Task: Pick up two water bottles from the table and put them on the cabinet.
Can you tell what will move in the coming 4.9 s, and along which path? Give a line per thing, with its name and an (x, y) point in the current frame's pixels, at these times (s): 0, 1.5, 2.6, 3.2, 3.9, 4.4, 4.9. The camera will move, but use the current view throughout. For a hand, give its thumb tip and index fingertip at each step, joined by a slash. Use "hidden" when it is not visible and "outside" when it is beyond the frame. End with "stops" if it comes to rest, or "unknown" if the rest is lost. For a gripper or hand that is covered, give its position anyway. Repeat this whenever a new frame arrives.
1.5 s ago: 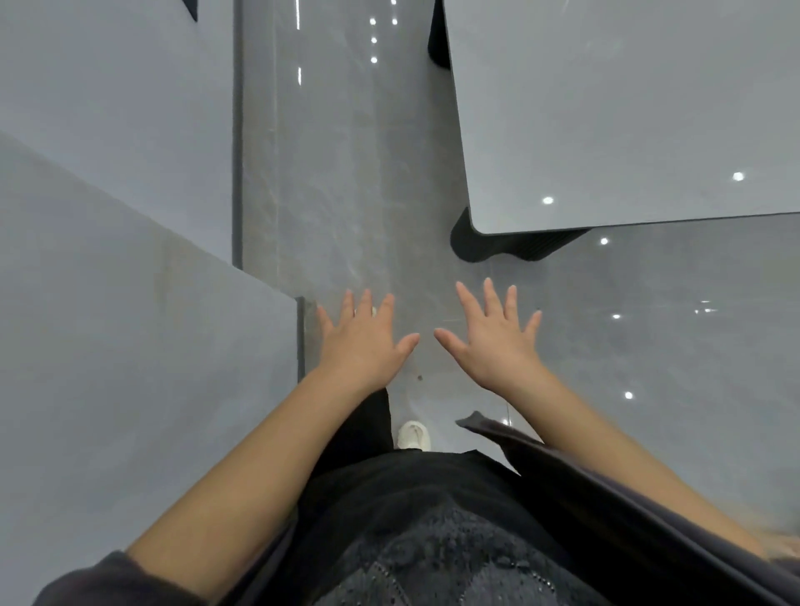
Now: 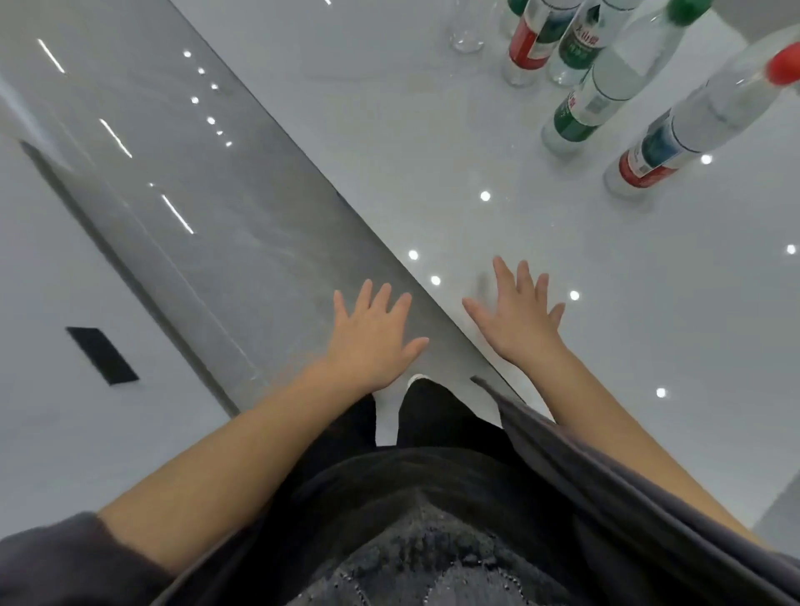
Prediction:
green-capped water bottle: (615, 77) (600, 67) (420, 330) outside hidden hidden hidden
red-capped water bottle with landscape label: (694, 125) (668, 116) (374, 443) outside hidden hidden hidden
left hand: (425, 330)/(405, 284) (560, 140)/(575, 103) (380, 354)/(412, 347) outside unknown
right hand: (467, 294)/(499, 253) (584, 168)/(620, 190) (376, 392)/(389, 430) outside unknown

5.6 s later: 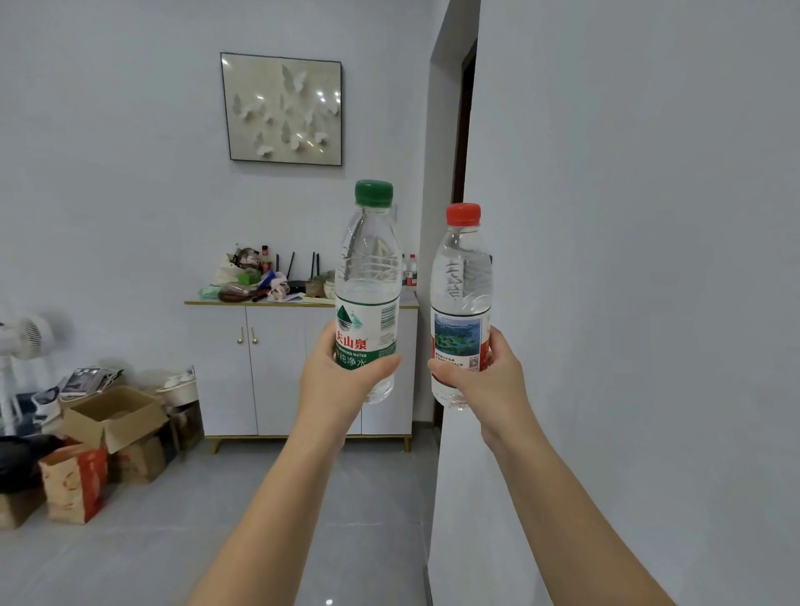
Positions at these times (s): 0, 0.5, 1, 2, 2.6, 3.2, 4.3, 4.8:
green-capped water bottle: (369, 290) (368, 282) (378, 273) (386, 259) (388, 254) (396, 268) (403, 300) (405, 298)
red-capped water bottle with landscape label: (461, 304) (442, 291) (436, 283) (429, 270) (422, 262) (425, 271) (422, 298) (423, 295)
left hand: (398, 361)/(373, 321) (379, 320)/(362, 298) (375, 294)/(363, 276) (391, 270)/(382, 259) (383, 261)/(377, 250) (394, 270)/(389, 262) (400, 290)/(397, 282) (402, 289)/(397, 283)
right hand: (427, 365)/(455, 327) (403, 324)/(424, 301) (391, 297)/(412, 282) (403, 276)/(416, 264) (393, 265)/(405, 256) (404, 271)/(412, 262) (404, 292)/(413, 287) (408, 290)/(415, 286)

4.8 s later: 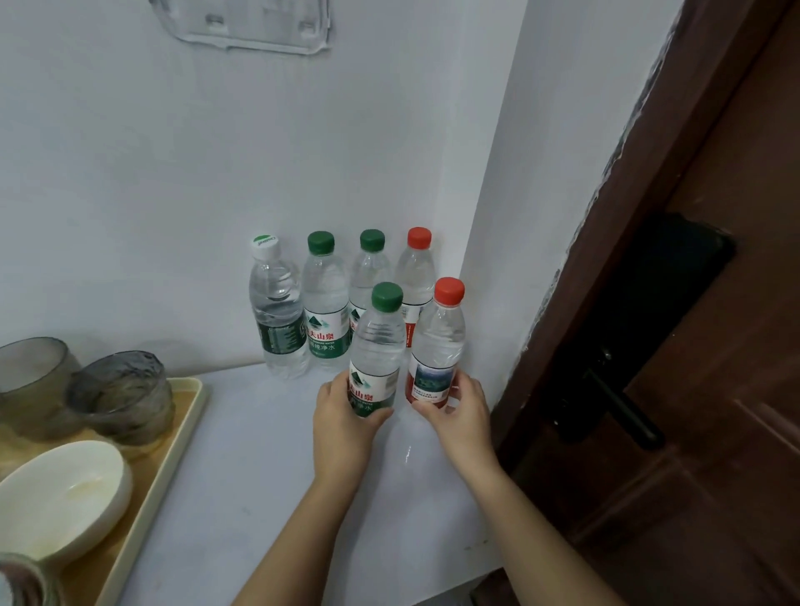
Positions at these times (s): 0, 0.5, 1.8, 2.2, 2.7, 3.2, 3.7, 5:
green-capped water bottle: (376, 352) (379, 328) (369, 310) (369, 310) (369, 310) hidden hidden hidden
red-capped water bottle with landscape label: (436, 346) (428, 325) (413, 311) (413, 311) (413, 311) hidden hidden hidden
left hand: (390, 410)/(361, 374) (395, 376)/(364, 355) (412, 465)/(350, 411) outside/(346, 601) outside unknown
right hand: (412, 401)/(435, 373) (411, 374)/(434, 358) (441, 472)/(463, 412) outside/(421, 517) outside unknown

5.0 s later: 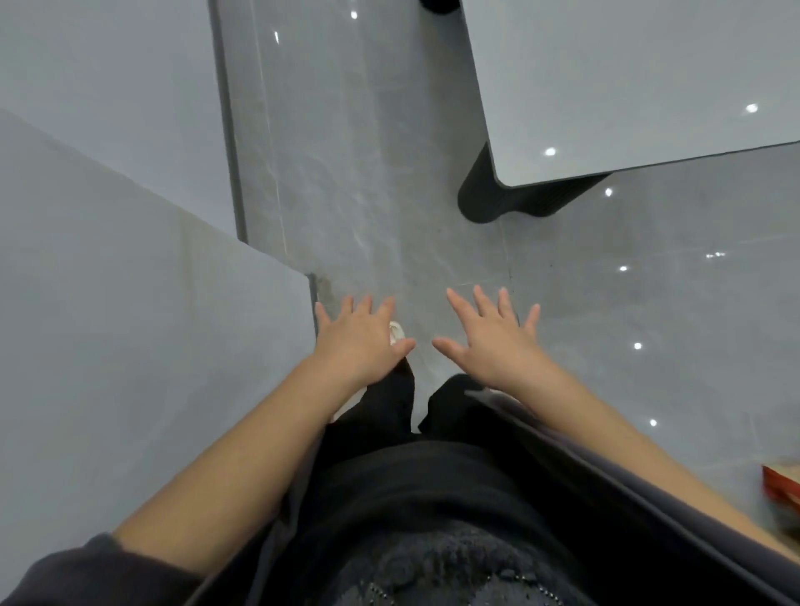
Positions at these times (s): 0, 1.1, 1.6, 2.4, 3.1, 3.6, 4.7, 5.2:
left hand: (413, 330)/(390, 288) outside outside outside outside outside outside outside
right hand: (433, 331)/(450, 281) outside outside outside outside outside outside outside

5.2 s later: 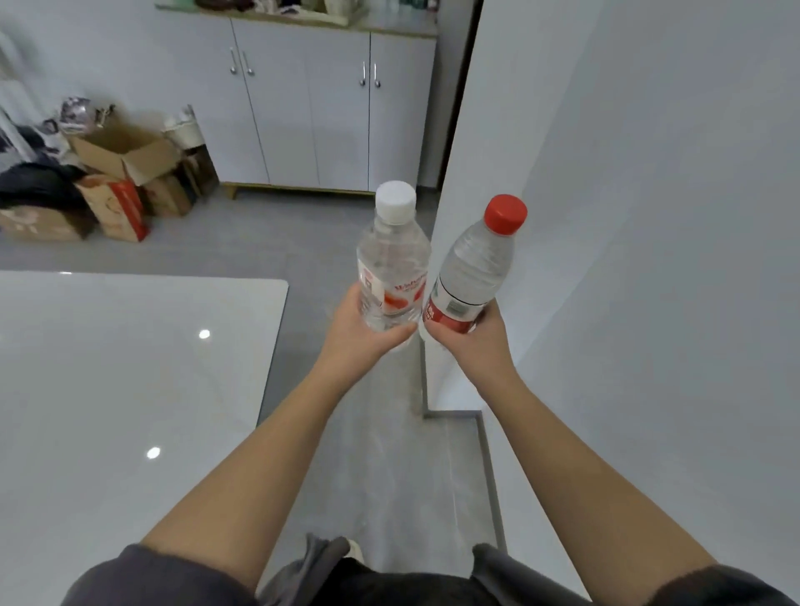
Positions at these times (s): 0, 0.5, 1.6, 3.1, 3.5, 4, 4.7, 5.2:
white-capped water bottle with red and white label: (392, 262) (400, 60) outside outside outside outside outside outside
red-capped water bottle with red barcode label: (472, 269) (506, 93) outside outside outside outside outside (433, 13)
left hand: (417, 326)/(392, 288) (431, 156)/(401, 114) outside outside outside outside outside (406, 1)/outside
right hand: (423, 324)/(453, 289) (438, 163)/(485, 124) outside outside outside outside outside (415, 8)/(426, 0)

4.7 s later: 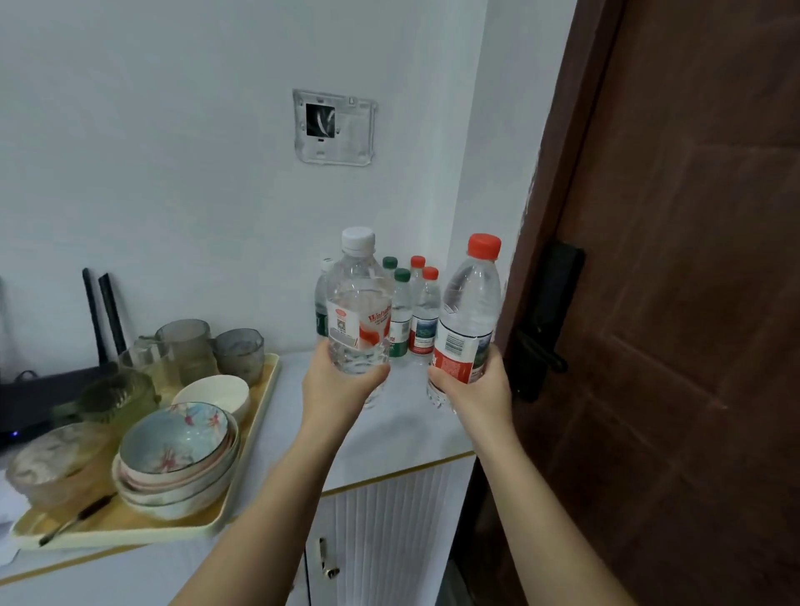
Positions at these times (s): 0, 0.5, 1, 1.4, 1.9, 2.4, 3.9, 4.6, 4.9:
white-capped water bottle with red and white label: (358, 310) (364, 342) (370, 337) (362, 337) (342, 325) (335, 319) (337, 314) (336, 321) (336, 321)
red-capped water bottle with red barcode label: (466, 320) (435, 350) (422, 339) (419, 343) (380, 329) (367, 316) stops
left hand: (390, 364)/(356, 337) (388, 381)/(361, 362) (384, 376)/(364, 359) (378, 378)/(355, 352) (354, 363)/(337, 336) (340, 355)/(329, 335) (371, 344)/(317, 323) (370, 395)/(325, 374) (384, 448)/(340, 439)
right hand: (429, 371)/(465, 337) (411, 384)/(432, 362) (401, 379)/(419, 357) (402, 385)/(420, 363) (371, 373)/(387, 349) (363, 355)/(377, 356) (387, 346)/(437, 335) (399, 403)/(415, 371) (401, 434)/(401, 396)

